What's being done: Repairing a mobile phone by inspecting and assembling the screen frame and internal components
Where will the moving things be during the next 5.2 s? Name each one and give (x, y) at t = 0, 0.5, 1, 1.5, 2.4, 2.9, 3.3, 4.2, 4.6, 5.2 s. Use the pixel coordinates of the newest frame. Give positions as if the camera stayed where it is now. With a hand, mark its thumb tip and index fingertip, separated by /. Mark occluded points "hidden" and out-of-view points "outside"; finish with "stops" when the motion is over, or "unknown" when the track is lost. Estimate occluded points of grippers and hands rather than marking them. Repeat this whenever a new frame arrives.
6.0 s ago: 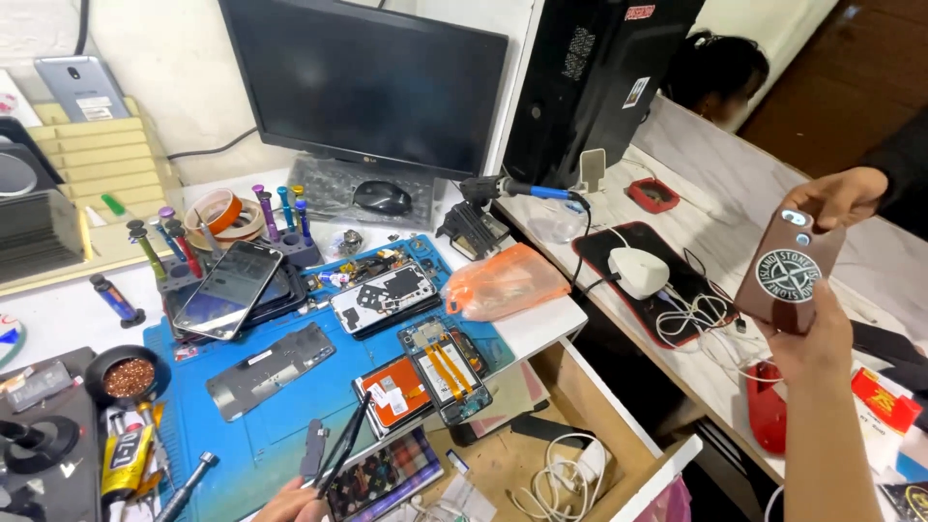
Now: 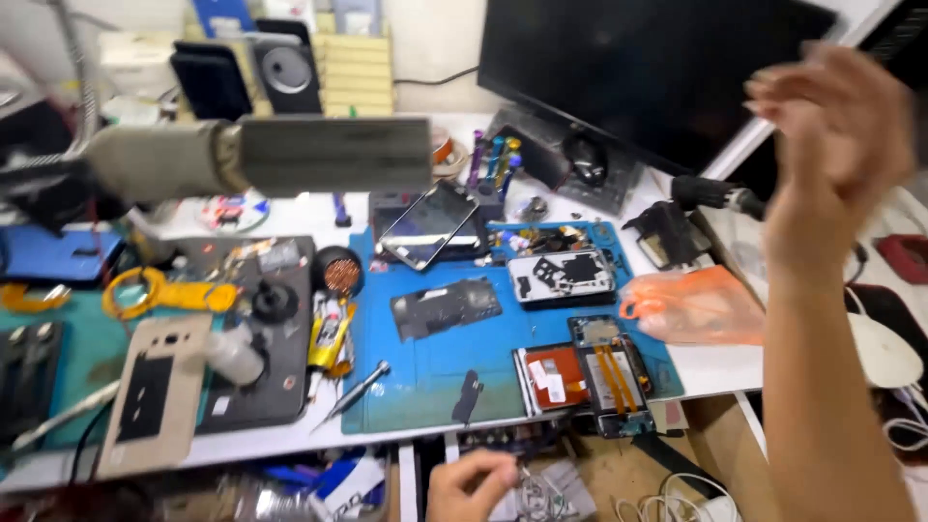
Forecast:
black phone mid-frame: hidden (512, 420) (532, 445) (523, 435) (506, 417) (526, 463) (537, 449) (530, 444) (529, 456) (531, 461)
left hand: (505, 462)/(512, 464) (490, 455)/(498, 452) (523, 485)/(520, 471) (501, 477)/(511, 481) (461, 443)/(446, 408) (489, 458)/(495, 435) (488, 452)/(498, 451) (477, 454)/(482, 440) (478, 464)/(487, 460) (475, 467)/(479, 470)
right hand: (777, 130)/(791, 88) (526, 439)/(553, 361) (552, 442)/(538, 393) (621, 464)/(557, 367) (560, 437)/(513, 376) (552, 445)/(478, 407) (546, 444)/(500, 394) (510, 446)/(488, 425) (537, 451)/(509, 397) (536, 450)/(512, 392)

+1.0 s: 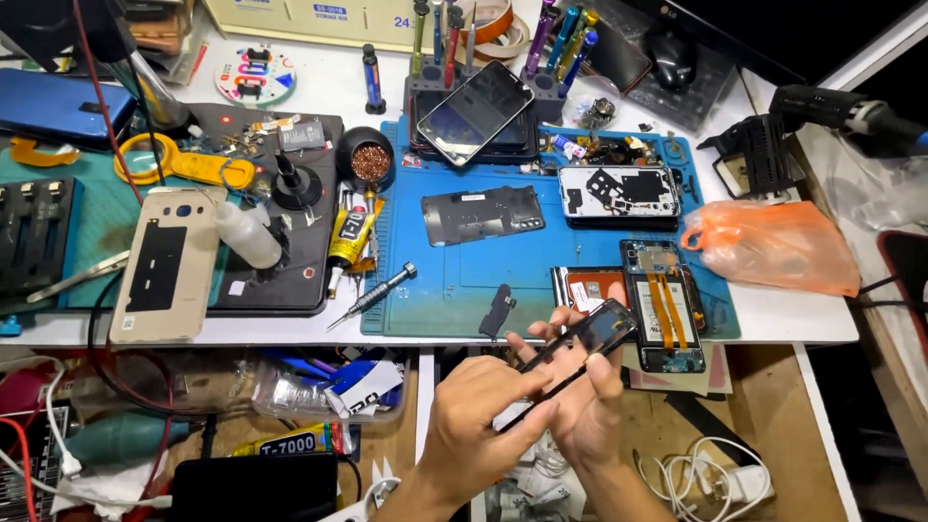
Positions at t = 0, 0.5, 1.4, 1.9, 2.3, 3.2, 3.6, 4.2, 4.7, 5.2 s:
black phone mid-frame: (568, 358) (562, 345) (540, 327) (559, 377) (574, 364) (563, 359) (562, 370) (564, 376) stops
left hand: (555, 398)/(553, 383) (533, 386)/(543, 392) (487, 348)/(472, 312) (517, 367)/(525, 346) (516, 361)/(526, 362) (503, 362)/(510, 348) (503, 372)/(513, 370) (499, 375)/(503, 380) (498, 373)/(504, 381) (502, 376)/(501, 387)
right hand: (593, 358)/(579, 307) (680, 388)/(609, 277) (603, 354)/(552, 284) (596, 359)/(509, 314) (587, 358)/(538, 299) (539, 360)/(515, 336) (573, 365)/(546, 305) stops

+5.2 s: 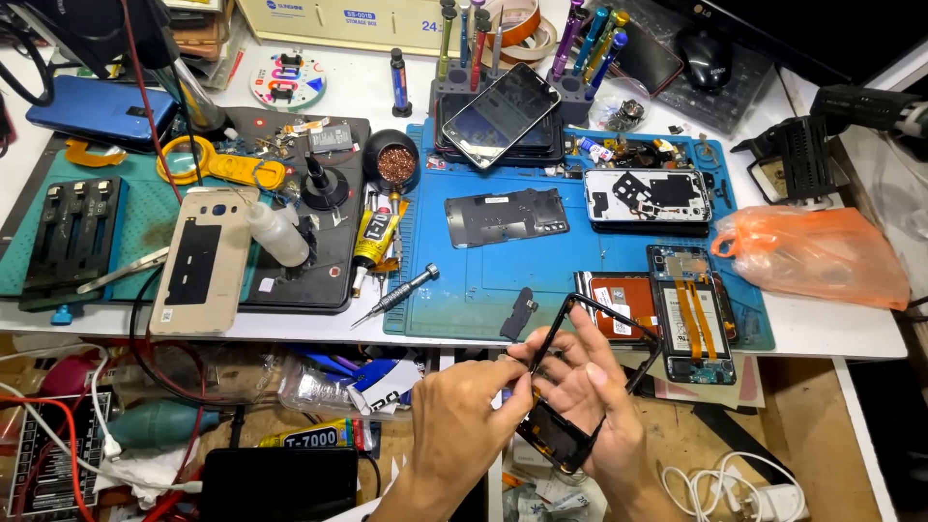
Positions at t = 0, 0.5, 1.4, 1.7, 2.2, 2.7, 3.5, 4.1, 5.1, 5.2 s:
black phone mid-frame: (586, 381) (587, 381) (597, 377) (599, 383) (599, 384) (604, 379) (602, 381) (608, 371) (592, 329) (593, 329)
left hand: (521, 377)/(519, 388) (520, 377)/(524, 380) (530, 386)/(544, 388) (526, 384)/(536, 396) (525, 386)/(527, 402) (538, 383)/(549, 379) (536, 385)/(547, 384) (542, 385)/(549, 374) (534, 368)/(538, 350) (535, 368)/(540, 351)
right hand: (590, 370)/(570, 307) (600, 363)/(577, 304) (626, 348)/(591, 289) (623, 360)/(596, 293) (621, 362)/(595, 295) (635, 352)/(602, 290) (637, 354)/(602, 287) (646, 345)/(619, 284) (555, 357)/(549, 360) (557, 357)/(551, 362)

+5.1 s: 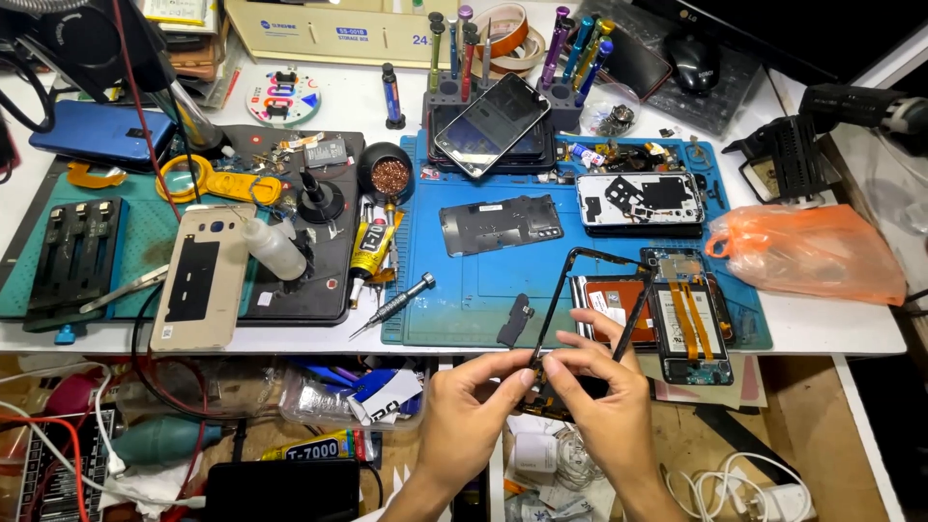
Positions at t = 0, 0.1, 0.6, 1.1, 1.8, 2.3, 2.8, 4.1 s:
black phone mid-frame: (586, 334) (587, 333) (586, 336) (596, 357) (601, 359) (604, 357) (604, 361) (646, 402)
left hand: (529, 373)/(534, 355) (531, 373)/(535, 356) (532, 377)/(534, 356) (534, 384)/(541, 366) (536, 386)/(549, 363) (537, 387)/(541, 356) (540, 389)/(545, 365) (601, 482)/(601, 469)
right hand: (550, 362)/(544, 365) (552, 362)/(546, 367) (555, 364)/(547, 370) (593, 362)/(592, 300) (594, 355)/(587, 305) (595, 357)/(588, 305) (595, 357)/(591, 310) (644, 392)/(636, 348)

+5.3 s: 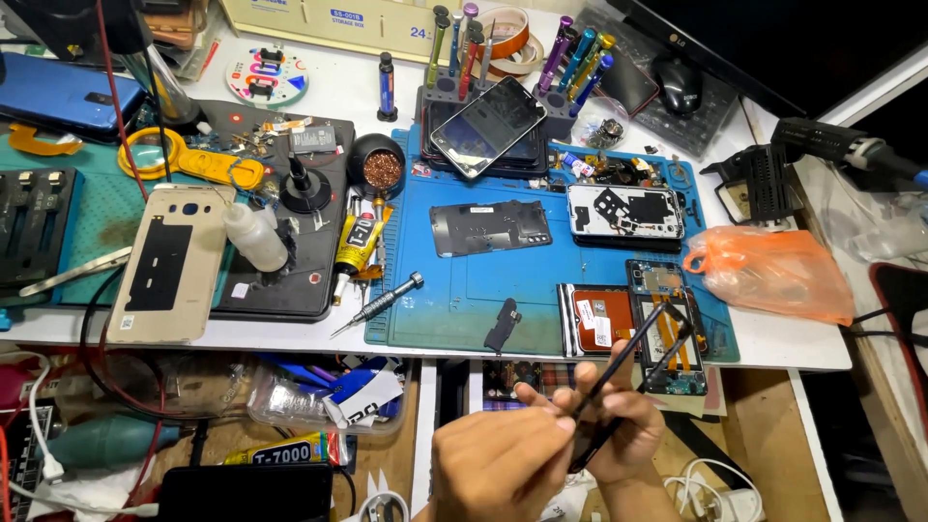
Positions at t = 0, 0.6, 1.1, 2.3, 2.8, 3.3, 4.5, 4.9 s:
black phone mid-frame: (621, 386) (602, 390) (586, 401) (603, 409) stops
left hand: (569, 435)/(571, 430) (531, 384)/(542, 380) (521, 389)/(527, 406) (528, 389)/(539, 394) (534, 390)/(542, 406) (535, 395)/(541, 409) (544, 416)/(546, 428) (539, 409)/(541, 418)
right hand: (614, 408)/(622, 348) (624, 387)/(614, 298) (604, 394)/(584, 314) (607, 409)/(615, 328) (613, 417)/(626, 336) (613, 420)/(625, 340) (602, 429)/(630, 335) (600, 427)/(633, 338)

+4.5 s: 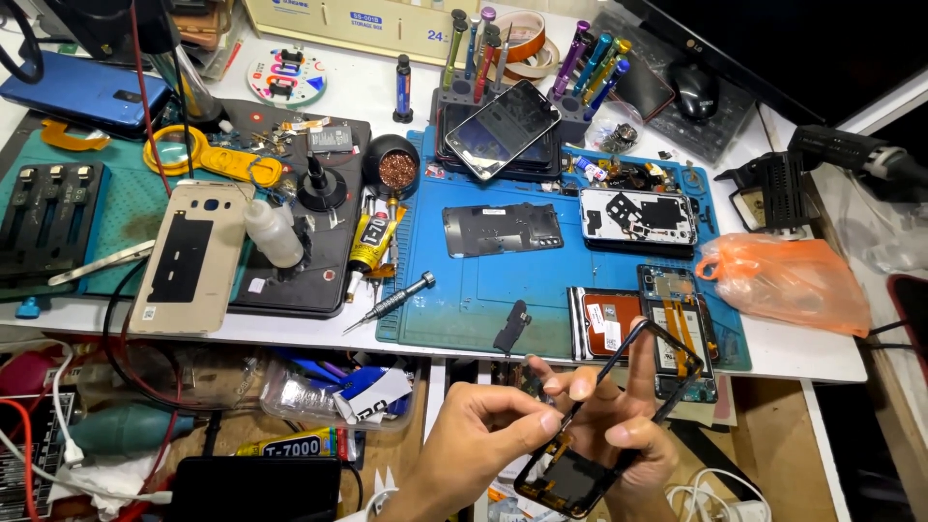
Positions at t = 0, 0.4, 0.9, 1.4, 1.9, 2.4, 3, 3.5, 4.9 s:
black phone mid-frame: (609, 416) (611, 417) (622, 410) (623, 411) (620, 408) (602, 386) (598, 365) (587, 363) (610, 390)
left hand: (555, 418)/(557, 431) (550, 412)/(552, 420) (554, 404)/(560, 385) (554, 393)/(556, 404) (557, 410)/(559, 386) (538, 392)/(539, 382) (528, 389)/(529, 383) (539, 409)/(547, 403) (557, 443)/(571, 442)
right hand: (613, 433)/(643, 340) (611, 431)/(646, 343) (618, 426)/(656, 333) (614, 422)/(653, 335) (618, 419)/(666, 331) (637, 397)/(643, 325) (646, 393)/(658, 382) (577, 392)/(559, 391) (584, 417)/(574, 413)

